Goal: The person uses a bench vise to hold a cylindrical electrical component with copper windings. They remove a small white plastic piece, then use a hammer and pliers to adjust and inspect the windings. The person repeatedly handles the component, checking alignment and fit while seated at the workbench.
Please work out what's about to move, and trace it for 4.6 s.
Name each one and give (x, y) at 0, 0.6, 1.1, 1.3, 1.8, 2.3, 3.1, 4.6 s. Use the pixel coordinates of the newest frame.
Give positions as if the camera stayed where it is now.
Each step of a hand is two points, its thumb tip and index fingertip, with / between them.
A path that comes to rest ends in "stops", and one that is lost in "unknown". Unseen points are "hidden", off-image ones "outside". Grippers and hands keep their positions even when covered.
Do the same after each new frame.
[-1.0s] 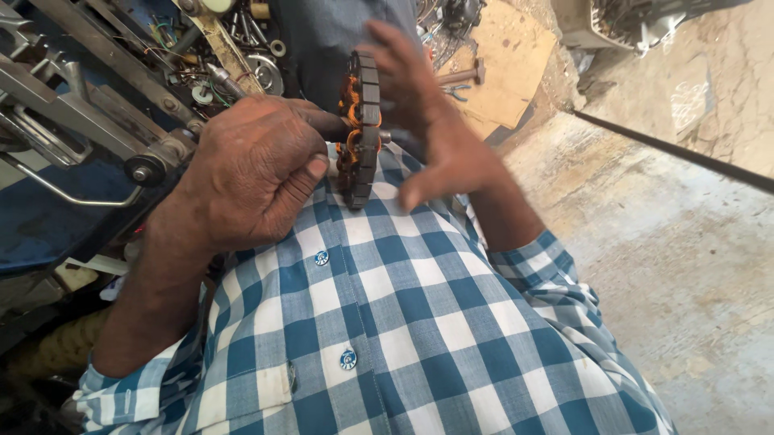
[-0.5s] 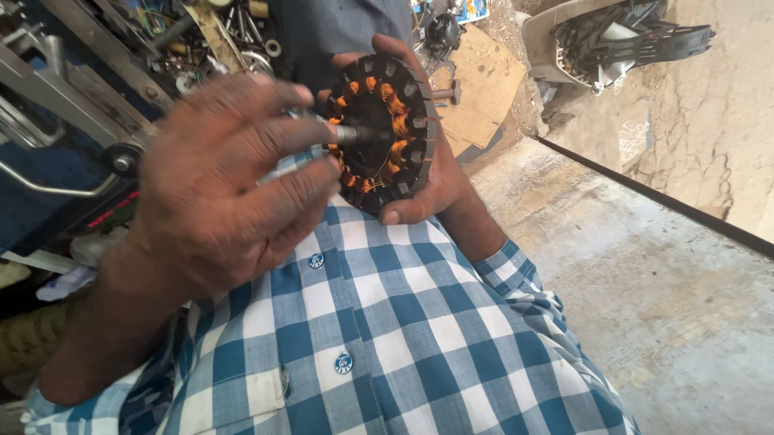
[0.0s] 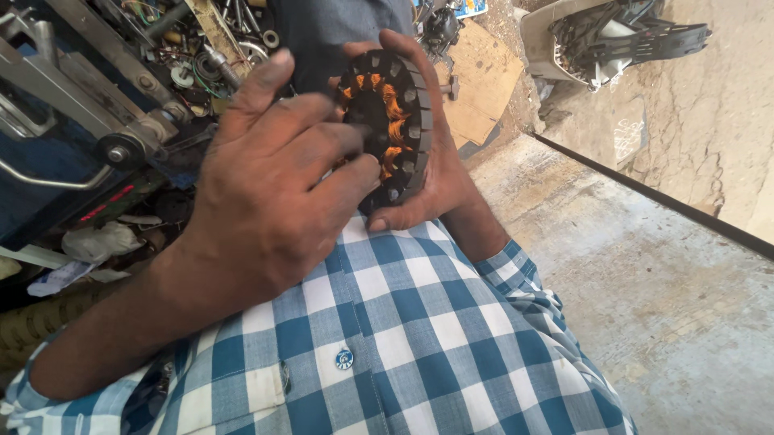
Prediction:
round motor stator with copper windings and shaft: (380, 130) (366, 121) (348, 107) (346, 106) (339, 95) (333, 102) (357, 119) (356, 122)
left hand: (365, 175)/(370, 162) (331, 190)/(328, 172) (296, 157)/(286, 160) (295, 149)/(287, 154) (328, 165)/(319, 167) (298, 96)/(288, 100) (326, 90)/(323, 98) (310, 101)/(307, 97)
right hand: (373, 225)/(394, 32) (332, 213)/(388, 37) (302, 184)/(374, 27) (305, 187)/(372, 31) (298, 174)/(369, 22) (300, 172)/(342, 17) (349, 169)/(349, 123) (413, 194)/(414, 178)

